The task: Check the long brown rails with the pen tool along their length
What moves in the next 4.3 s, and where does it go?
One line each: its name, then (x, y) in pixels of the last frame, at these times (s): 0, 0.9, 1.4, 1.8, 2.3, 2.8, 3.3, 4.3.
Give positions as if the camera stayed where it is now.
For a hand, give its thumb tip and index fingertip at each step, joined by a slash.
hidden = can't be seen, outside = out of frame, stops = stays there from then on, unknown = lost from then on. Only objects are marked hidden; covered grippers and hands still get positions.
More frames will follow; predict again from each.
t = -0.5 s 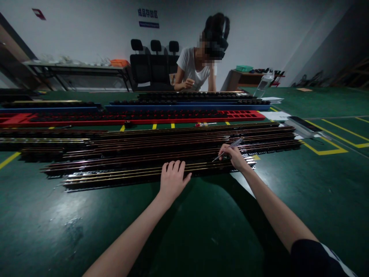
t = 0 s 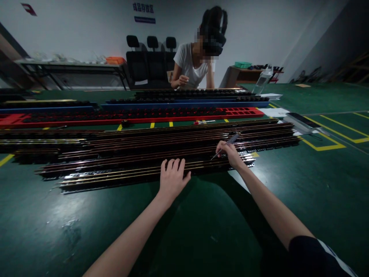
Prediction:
purple pen tool: (226, 145) (215, 149) (222, 148) (224, 147) (226, 146) (225, 145) (218, 146) (209, 150)
long dark rail with gold stripes: (163, 172) (151, 174) (152, 173) (151, 173) (151, 173) (152, 173) (143, 174) (137, 174)
right hand: (218, 145)/(218, 152) (208, 150)/(207, 153) (214, 149)/(213, 154) (218, 148)/(217, 152) (218, 146)/(218, 151) (217, 145)/(217, 151) (210, 146)/(211, 152) (200, 152)/(200, 155)

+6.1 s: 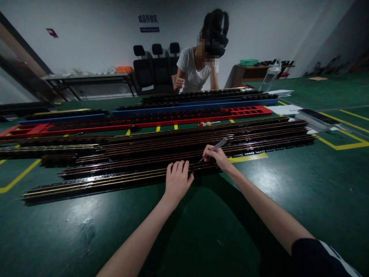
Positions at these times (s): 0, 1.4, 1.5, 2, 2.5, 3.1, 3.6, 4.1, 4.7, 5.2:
purple pen tool: (213, 149) (222, 147) (222, 147) (222, 147) (215, 148) (211, 151) (216, 150) (220, 148) stops
long dark rail with gold stripes: (140, 177) (138, 176) (138, 177) (138, 177) (132, 179) (130, 178) (130, 178) (130, 179) (130, 179) (122, 181)
right hand: (205, 151)/(204, 157) (215, 147)/(215, 153) (214, 147)/(215, 153) (216, 148)/(215, 155) (209, 149)/(208, 155) (203, 150)/(202, 157) (208, 150)/(208, 155) (214, 148)/(213, 154) stops

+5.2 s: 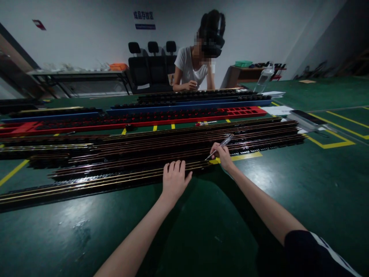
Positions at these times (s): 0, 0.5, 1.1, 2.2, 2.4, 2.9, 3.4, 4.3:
purple pen tool: (220, 147) (224, 150) (197, 170) (141, 225) (99, 257) outside outside (187, 163)
long dark rail with gold stripes: (118, 181) (115, 184) (102, 189) outside hidden hidden hidden hidden
left hand: (190, 171)/(184, 162) (190, 170)/(184, 161) (188, 170)/(185, 161) (127, 218)/(128, 205) (82, 249)/(87, 231) outside outside (129, 173)/(135, 162)
right hand: (212, 146)/(212, 153) (220, 144)/(218, 153) (193, 168)/(189, 169) (140, 223)/(125, 219) (102, 256)/(80, 254) outside outside (179, 163)/(181, 164)

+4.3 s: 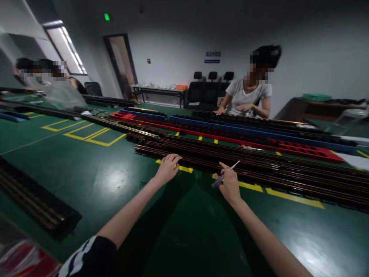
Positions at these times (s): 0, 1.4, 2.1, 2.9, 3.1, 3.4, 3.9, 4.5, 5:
purple pen tool: (224, 176) (279, 192) (296, 206) (317, 210) (315, 210) (319, 217) (243, 203) (214, 178) (212, 181)
long dark rail with copper stripes: (212, 160) (229, 170) (234, 187) (250, 188) (250, 188) (249, 185) (250, 186) (244, 183) (243, 183)
left hand: (177, 164)/(182, 158) (201, 165)/(201, 159) (214, 183)/(210, 176) (212, 179)/(208, 171) (212, 178)/(208, 171) (212, 176)/(210, 170) (188, 163)/(191, 165) (190, 167)/(192, 171) (190, 167)/(194, 167)
right hand: (217, 174)/(218, 175) (277, 189)/(279, 186) (291, 206)/(290, 202) (309, 206)/(309, 203) (312, 211)/(310, 204) (308, 203)/(305, 199) (230, 194)/(223, 191) (204, 172)/(200, 175) (199, 175)/(198, 176)

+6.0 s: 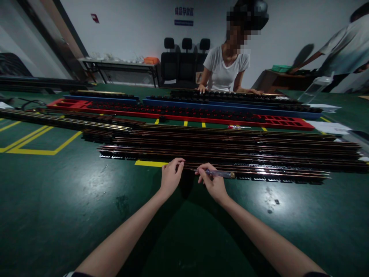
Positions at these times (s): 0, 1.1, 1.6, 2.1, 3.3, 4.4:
purple pen tool: (215, 173) (219, 172) (218, 172) (219, 172) (219, 172) (224, 173)
right hand: (199, 169)/(197, 172) (202, 168)/(201, 171) (202, 167)/(201, 171) (202, 168)/(201, 171) (202, 168)/(201, 171) (206, 169)/(205, 171)

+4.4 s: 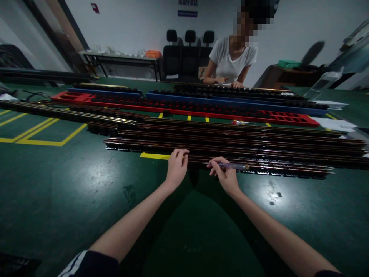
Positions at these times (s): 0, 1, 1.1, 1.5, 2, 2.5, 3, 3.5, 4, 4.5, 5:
purple pen tool: (228, 165) (236, 164) (238, 164) (237, 165) (241, 166) (239, 165) (239, 165) (242, 166) (249, 167) (256, 167) (256, 167)
left hand: (186, 155)/(189, 153) (197, 165)/(201, 157) (197, 165)/(201, 157) (196, 166)/(200, 157) (195, 166)/(200, 156) (195, 166)/(199, 156) (195, 165)/(200, 156) (199, 165)/(201, 156) (210, 164)/(210, 154) stops
right hand: (211, 161)/(210, 164) (220, 161)/(217, 163) (222, 161)/(219, 163) (220, 161)/(217, 164) (224, 161)/(221, 164) (222, 161)/(220, 164) (222, 161)/(220, 165) (227, 164)/(223, 166) (233, 164)/(228, 165) (239, 163)/(234, 165) (239, 164)/(235, 166)

